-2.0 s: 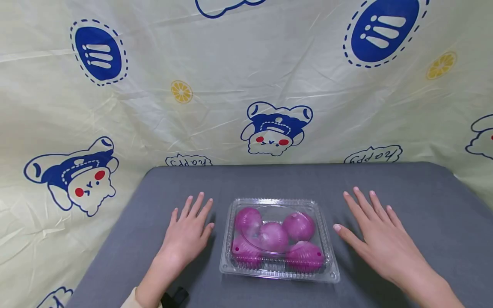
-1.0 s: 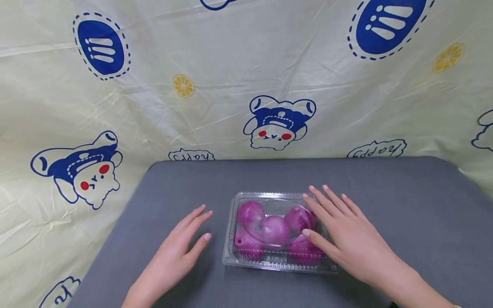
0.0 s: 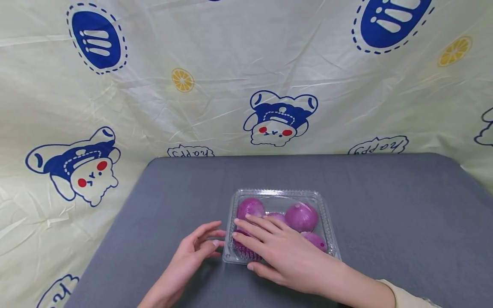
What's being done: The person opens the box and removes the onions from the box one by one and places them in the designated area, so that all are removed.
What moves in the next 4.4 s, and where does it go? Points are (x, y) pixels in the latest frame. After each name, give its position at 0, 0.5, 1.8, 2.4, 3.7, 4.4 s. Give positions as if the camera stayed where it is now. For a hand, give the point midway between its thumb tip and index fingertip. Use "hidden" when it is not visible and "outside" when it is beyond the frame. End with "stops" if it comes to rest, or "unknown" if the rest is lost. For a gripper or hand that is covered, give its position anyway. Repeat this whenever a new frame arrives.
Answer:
left hand: (230, 231) (235, 237) (238, 241) (237, 240) (242, 240) (242, 241)
right hand: (249, 250) (234, 250) (239, 257) (239, 256) (261, 245) (306, 236)

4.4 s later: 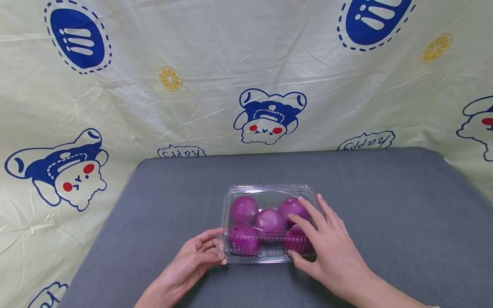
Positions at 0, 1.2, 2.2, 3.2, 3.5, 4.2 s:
clear plastic hinged box lid: (273, 215) (268, 207) (271, 186) (263, 156) (264, 151) (261, 160)
right hand: (297, 233) (313, 224) (318, 180) (310, 145) (308, 144) (303, 156)

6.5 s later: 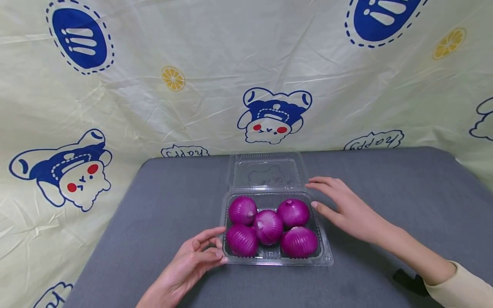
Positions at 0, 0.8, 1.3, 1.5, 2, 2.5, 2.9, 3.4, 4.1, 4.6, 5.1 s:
purple onion: (299, 242) (299, 242) (298, 243) (297, 243) (296, 243) (298, 241) (300, 235) (306, 226) (321, 208) (338, 202) (349, 200)
right hand: (316, 197) (310, 236) (306, 242) (304, 243) (305, 245) (304, 241) (307, 231) (314, 218) (331, 200) (347, 191) (355, 187)

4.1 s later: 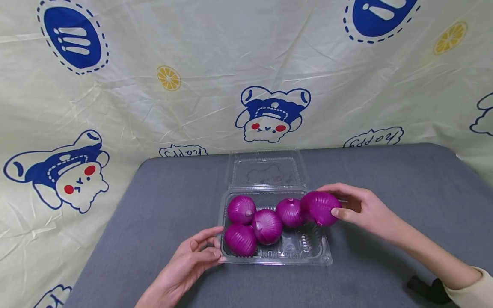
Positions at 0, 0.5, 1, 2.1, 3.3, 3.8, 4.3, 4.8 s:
purple onion: (320, 208) (337, 201) (348, 199) (352, 195) stops
right hand: (330, 199) (347, 190) (354, 186) (355, 193) (350, 195) (328, 203) (310, 211) (301, 216)

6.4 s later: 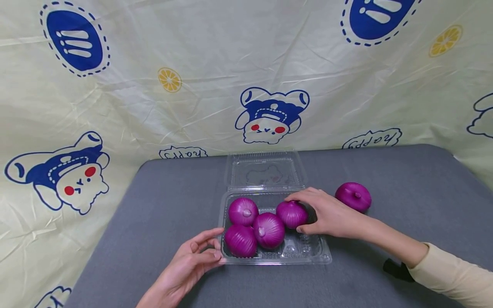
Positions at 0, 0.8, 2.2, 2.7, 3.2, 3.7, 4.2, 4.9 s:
purple onion: (291, 214) (289, 212) (290, 206) (295, 204) (310, 200) (326, 196) (353, 194) (392, 193)
right hand: (298, 214) (297, 213) (299, 208) (305, 207) (321, 203) (337, 200) (363, 196) (398, 198)

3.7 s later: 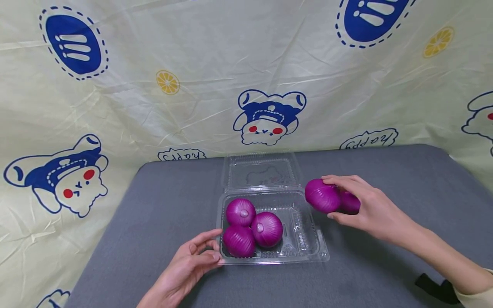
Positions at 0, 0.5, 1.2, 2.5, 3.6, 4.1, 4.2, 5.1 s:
purple onion: (324, 196) (349, 193) (388, 192) (384, 195) (379, 194) stops
right hand: (334, 200) (359, 196) (395, 197) (387, 196) (382, 190) (349, 198) (342, 201) (295, 224)

